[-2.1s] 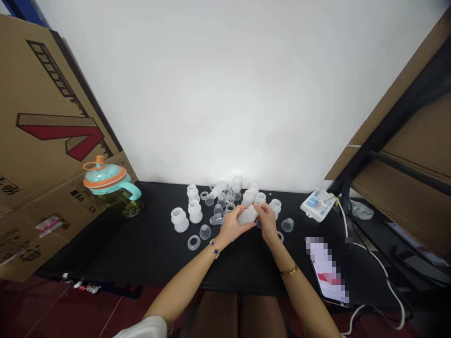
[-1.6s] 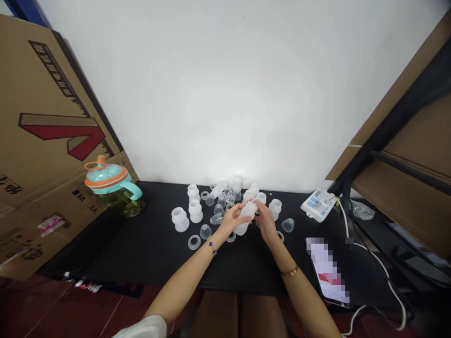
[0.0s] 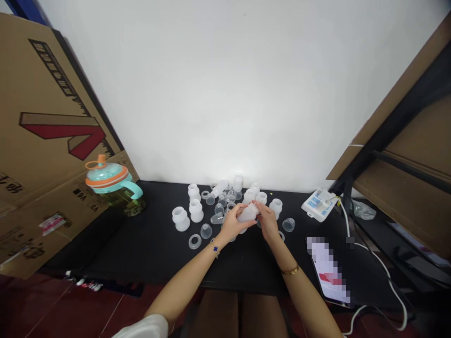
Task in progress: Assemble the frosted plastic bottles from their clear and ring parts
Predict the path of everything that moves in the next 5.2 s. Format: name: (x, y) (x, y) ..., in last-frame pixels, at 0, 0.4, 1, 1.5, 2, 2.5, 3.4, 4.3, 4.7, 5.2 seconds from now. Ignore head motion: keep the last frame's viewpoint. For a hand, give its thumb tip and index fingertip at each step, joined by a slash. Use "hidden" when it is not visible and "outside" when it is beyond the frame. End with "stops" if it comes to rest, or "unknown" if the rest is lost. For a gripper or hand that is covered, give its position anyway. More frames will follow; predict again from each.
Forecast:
frosted plastic baby bottle with collar: (247, 215) (248, 215) (247, 217) (248, 219) (249, 223) stops
left hand: (257, 223)/(249, 208) (256, 223)/(249, 208) (257, 224)/(248, 210) (255, 223)/(250, 211) (258, 231)/(254, 218) (260, 232)/(254, 215) stops

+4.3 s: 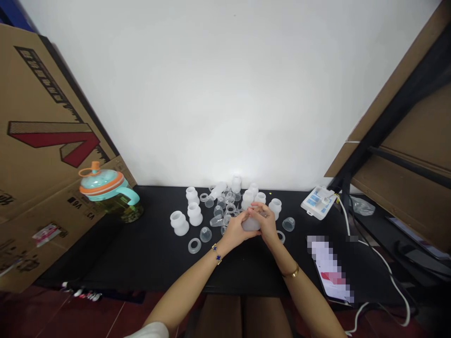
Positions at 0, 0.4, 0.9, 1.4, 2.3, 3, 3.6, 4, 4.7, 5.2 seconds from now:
frosted plastic baby bottle with collar: (251, 223) (252, 224) (252, 224) (253, 224) (251, 218) (242, 213) (242, 215) (245, 216) (246, 217) (249, 217)
left hand: (261, 234)/(257, 212) (261, 232)/(257, 213) (261, 233)/(257, 214) (261, 233)/(256, 215) (260, 228)/(253, 212) (251, 214)/(243, 205) (249, 214)/(245, 205) (243, 207)/(246, 203) (247, 211)/(245, 204) (252, 218)/(247, 204)

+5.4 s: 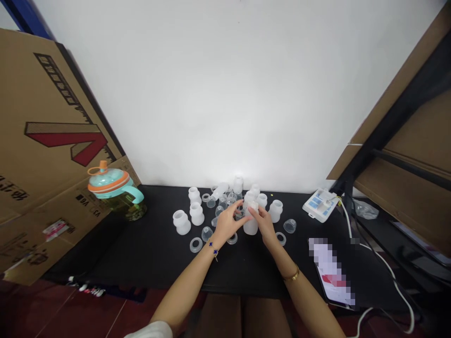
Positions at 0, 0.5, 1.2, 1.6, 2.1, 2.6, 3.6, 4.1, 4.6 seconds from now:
clear dome bottle cap: (219, 210) (221, 207) (232, 202) (235, 202) (236, 203) (237, 205) (239, 209) stops
left hand: (250, 216)/(244, 200) (221, 209)/(221, 202) (232, 200)/(227, 195) (229, 197)/(230, 199) (231, 198)/(231, 200) (231, 199)/(232, 201) (234, 200)/(234, 203) stops

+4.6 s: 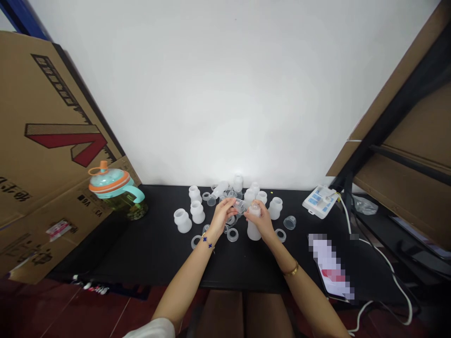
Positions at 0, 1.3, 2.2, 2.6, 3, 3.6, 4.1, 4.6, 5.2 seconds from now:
frosted plastic baby bottle with collar: (254, 223) (250, 222) (249, 220) (249, 221) (249, 221) (249, 221) (246, 216) (241, 207) (241, 210)
clear dome bottle cap: (240, 207) (241, 207) (243, 207) (243, 208) (243, 209) (243, 209) (239, 207) (227, 198) (227, 199)
left hand: (235, 199)/(235, 201) (241, 204)/(237, 199) (245, 207)/(242, 202) (245, 208)/(242, 203) (245, 207)/(243, 203) (245, 208)/(243, 203) (236, 201)/(236, 199) (219, 192)/(220, 192) (221, 192)/(221, 193)
right hand: (245, 212)/(251, 208) (240, 220)/(244, 204) (238, 219)/(243, 203) (238, 219)/(243, 204) (238, 219)/(243, 204) (238, 219)/(243, 204) (237, 218)/(244, 203) (239, 216)/(246, 202) (236, 218)/(241, 210)

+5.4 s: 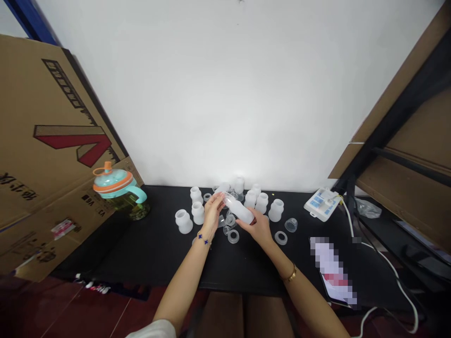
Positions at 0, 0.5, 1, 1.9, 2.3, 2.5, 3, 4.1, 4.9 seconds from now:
clear dome bottle cap: (229, 200) (231, 200) (231, 201) (229, 201) (229, 201) (229, 200) (228, 201) (229, 199) (239, 192)
left hand: (223, 194)/(222, 194) (225, 196)/(220, 198) (227, 197)/(219, 201) (226, 198)/(219, 201) (225, 199)/(221, 198) (225, 199)/(222, 197) (224, 199)/(222, 197) (223, 196)/(225, 194) (236, 203)/(237, 198)
right hand: (237, 220)/(243, 213) (239, 219)/(244, 212) (240, 219)/(244, 213) (240, 221)/(241, 216) (240, 220)/(240, 220) (240, 220)/(240, 222) (241, 221)/(240, 225) (240, 217)/(238, 221) (242, 215)/(240, 213)

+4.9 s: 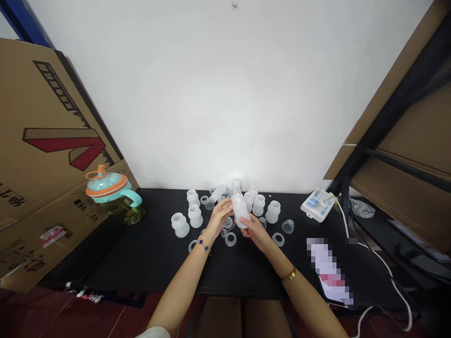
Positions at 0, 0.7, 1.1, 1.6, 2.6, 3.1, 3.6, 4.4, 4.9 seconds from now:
frosted plastic baby bottle with collar: (241, 210) (240, 212) (240, 213) (244, 211) (308, 201) (302, 206) (297, 204) (288, 200) (288, 200)
clear dome bottle cap: (236, 194) (236, 195) (237, 195) (242, 194) (314, 194) (305, 199) (302, 196) (292, 191) (292, 191)
left hand: (233, 205)/(234, 200) (234, 205)/(236, 201) (234, 205)/(236, 201) (234, 205)/(236, 203) (233, 205)/(236, 204) (233, 206)/(235, 205) (234, 207)/(236, 205) (243, 216)/(243, 213) (244, 222)/(246, 221)
right hand: (239, 217)/(237, 215) (239, 218)/(236, 216) (238, 217)/(235, 217) (241, 215)/(240, 209) (300, 202)/(308, 202) (295, 210)/(303, 209) (292, 208)/(297, 208) (287, 207)/(289, 205) (299, 201)/(297, 199)

